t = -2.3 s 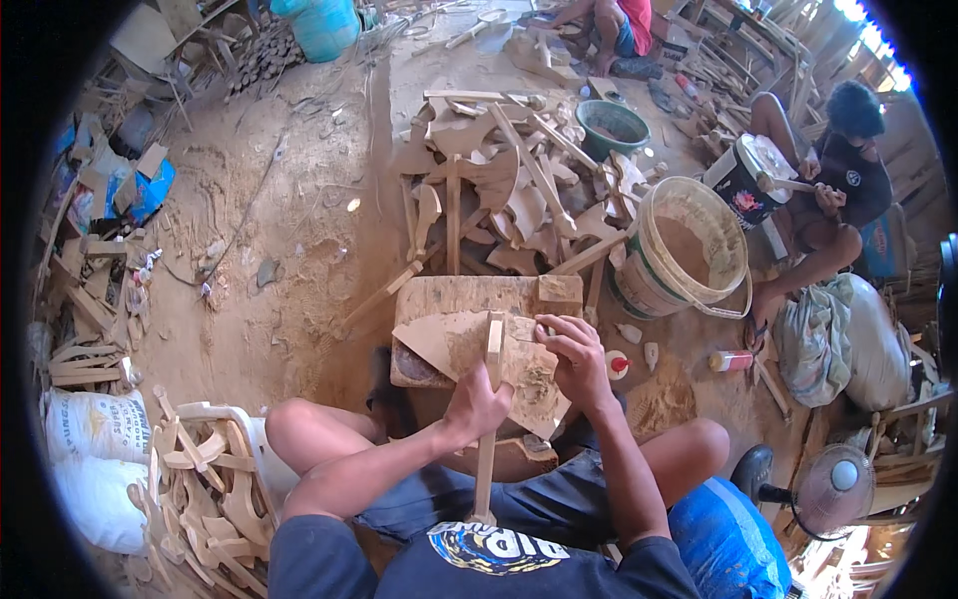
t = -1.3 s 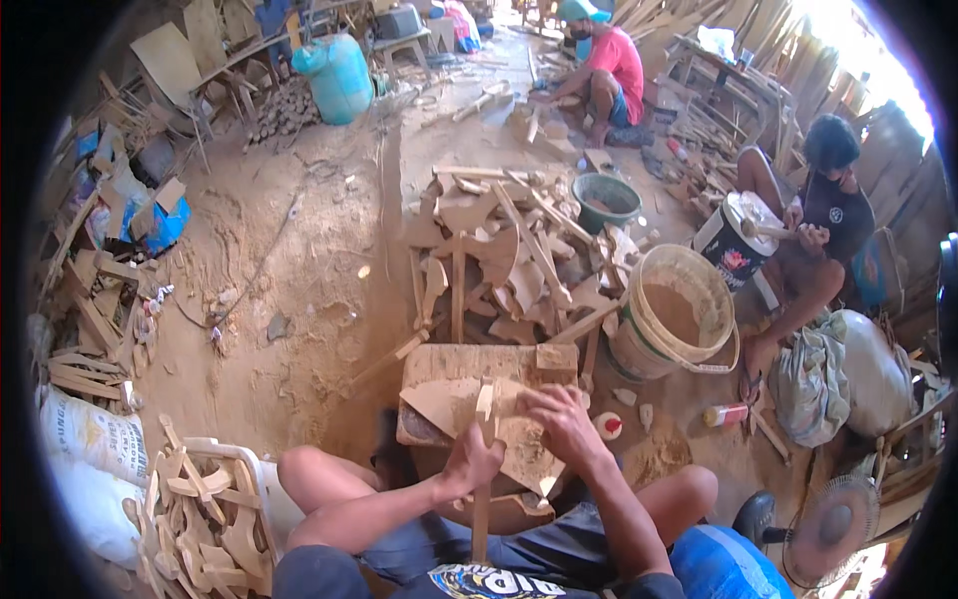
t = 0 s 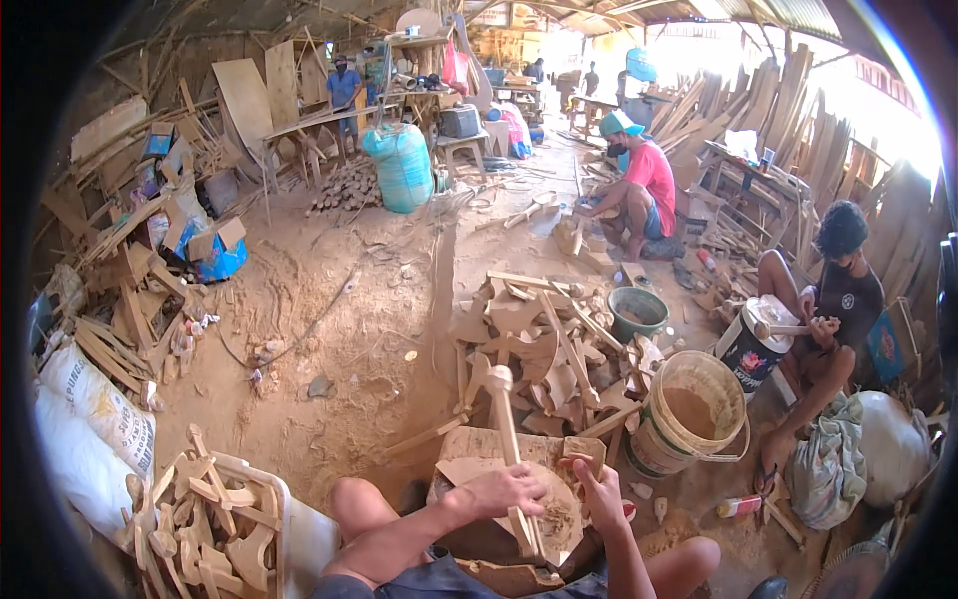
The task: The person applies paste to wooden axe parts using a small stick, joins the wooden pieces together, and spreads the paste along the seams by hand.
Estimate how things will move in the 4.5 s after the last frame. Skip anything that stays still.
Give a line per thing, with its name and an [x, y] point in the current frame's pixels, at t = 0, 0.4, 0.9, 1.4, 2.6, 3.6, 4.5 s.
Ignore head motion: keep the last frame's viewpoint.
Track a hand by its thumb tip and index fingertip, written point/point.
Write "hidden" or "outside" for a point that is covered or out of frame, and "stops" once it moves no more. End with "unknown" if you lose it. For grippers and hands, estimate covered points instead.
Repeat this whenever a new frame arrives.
wooden axe: [513, 472] [564, 475] [552, 464] [467, 404] [492, 441] stops
small flat wooden paste stick: [573, 467] [581, 460] [590, 451] [551, 483] [510, 506] stops
left hand: [524, 504]/[535, 505] [544, 509]/[554, 509] [563, 473]/[563, 484] [477, 386]/[481, 382] [508, 400]/[500, 416] [506, 403]/[497, 418] [502, 406]/[494, 420]
right hand: [578, 464]/[568, 466] [565, 469]/[555, 474] [571, 468]/[571, 458] [549, 494]/[540, 485] [528, 527]/[515, 490] [545, 531]/[519, 499] [534, 521]/[522, 498]

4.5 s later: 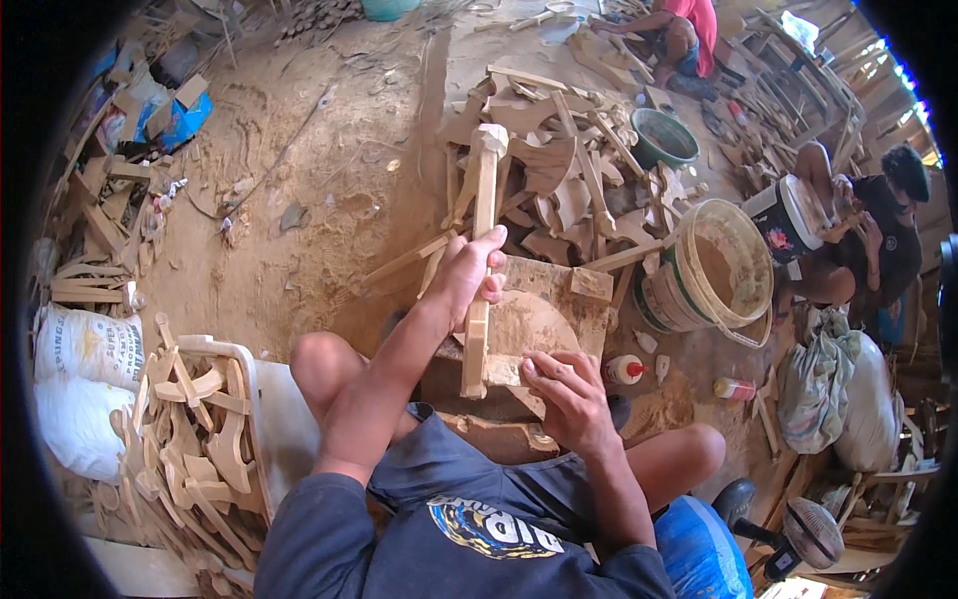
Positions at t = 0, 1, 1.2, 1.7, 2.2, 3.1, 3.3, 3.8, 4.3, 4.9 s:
wooden axe: [481, 280] [478, 277] [476, 275] [468, 267] [463, 264] [479, 269] [469, 263] [486, 274] [470, 273] [488, 282]
small flat wooden paste stick: [510, 370] [522, 373] [509, 378] [529, 369] [525, 370] [516, 363] [515, 383] [574, 367] [583, 334] [563, 369]
left hand: [505, 225]/[492, 244] [494, 220]/[484, 239] [494, 216]/[482, 236] [484, 210]/[479, 229] [472, 205]/[467, 224] [497, 213]/[485, 234] [484, 210]/[473, 229] [477, 229]/[480, 237] [459, 230]/[464, 233] [484, 258]/[497, 250]
right hand: [539, 389]/[527, 361] [535, 388]/[532, 365] [536, 395]/[525, 378] [553, 393]/[542, 369] [562, 399]/[545, 371] [546, 388]/[534, 360] [550, 396]/[534, 376] [532, 370]/[538, 350] [589, 358]/[593, 336] [572, 392]/[576, 388]

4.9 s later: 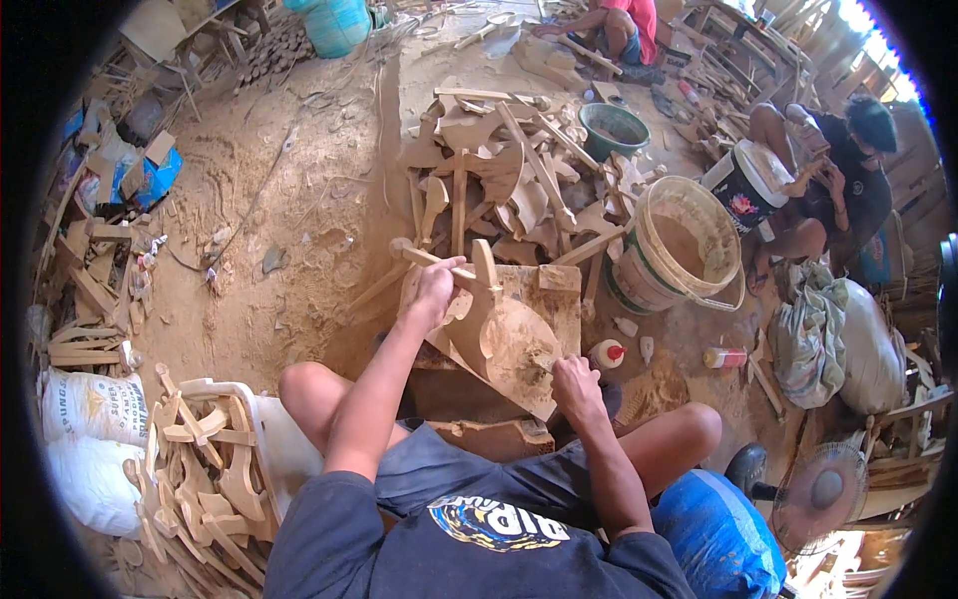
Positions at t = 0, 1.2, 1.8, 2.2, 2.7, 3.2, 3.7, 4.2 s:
wooden axe: [464, 292] [452, 322] [456, 323] [447, 326] [446, 328] [466, 325] [470, 333] [472, 330]
small flat wooden paste stick: [548, 364] [550, 370] [552, 350] [547, 374] [537, 339] [558, 299] [542, 311] [558, 303]
left hand: [457, 270]/[469, 260] [451, 325]/[450, 314] [464, 324]/[458, 313] [458, 330]/[454, 323] [454, 326]/[452, 318] [477, 324]/[483, 309] [483, 334]/[479, 318] [488, 333]/[482, 317]
right hand: [559, 384]/[563, 380] [564, 389]/[564, 382] [557, 352]/[565, 368] [549, 375]/[564, 383] [548, 351]/[549, 344] [578, 304]/[565, 280] [572, 318]/[547, 296] [586, 310]/[568, 288]

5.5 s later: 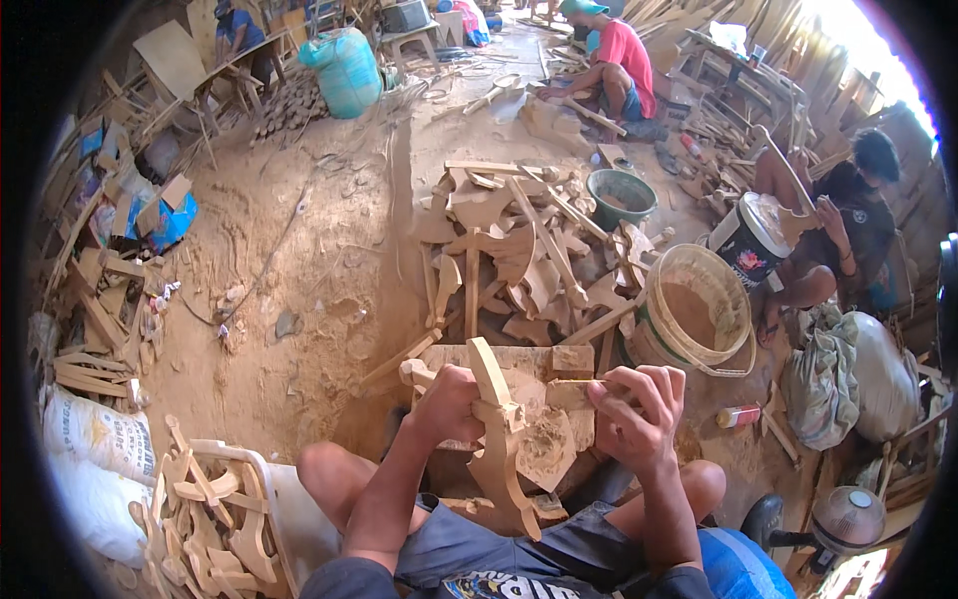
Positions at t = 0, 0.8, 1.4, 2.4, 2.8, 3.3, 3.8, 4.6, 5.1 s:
small flat wooden paste stick: [572, 394] [556, 417] [564, 403] [560, 396] [550, 410] [567, 405] [550, 421] stops
right hand: [605, 402]/[592, 393] [595, 418]/[575, 410] [597, 412]/[584, 400] [582, 401]/[574, 389] [586, 418]/[566, 406] [602, 412]/[589, 405] [589, 423]/[572, 416] [579, 418]/[578, 425] [592, 423]/[575, 421]

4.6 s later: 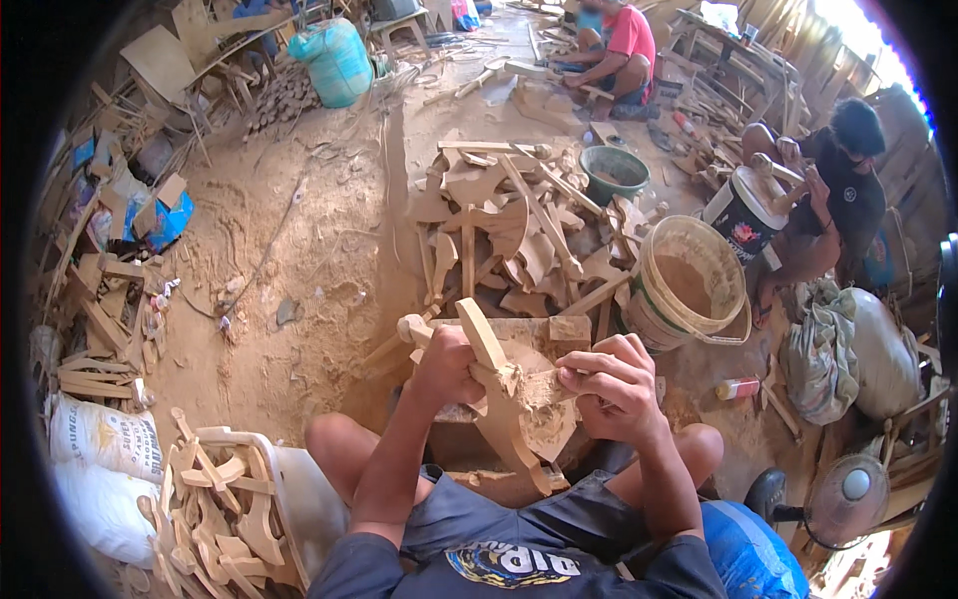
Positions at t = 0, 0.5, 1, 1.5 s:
wooden axe: [482, 377] [483, 377] [477, 314] [489, 330]
small flat wooden paste stick: [545, 386] [549, 384] [565, 309] [545, 320]
left hand: [492, 378]/[489, 364] [491, 376]/[490, 362] [481, 317]/[471, 300] [499, 337]/[488, 327]
right hand: [574, 378]/[573, 383] [587, 383]/[570, 379] [568, 360]/[577, 316] [545, 365]/[554, 328]

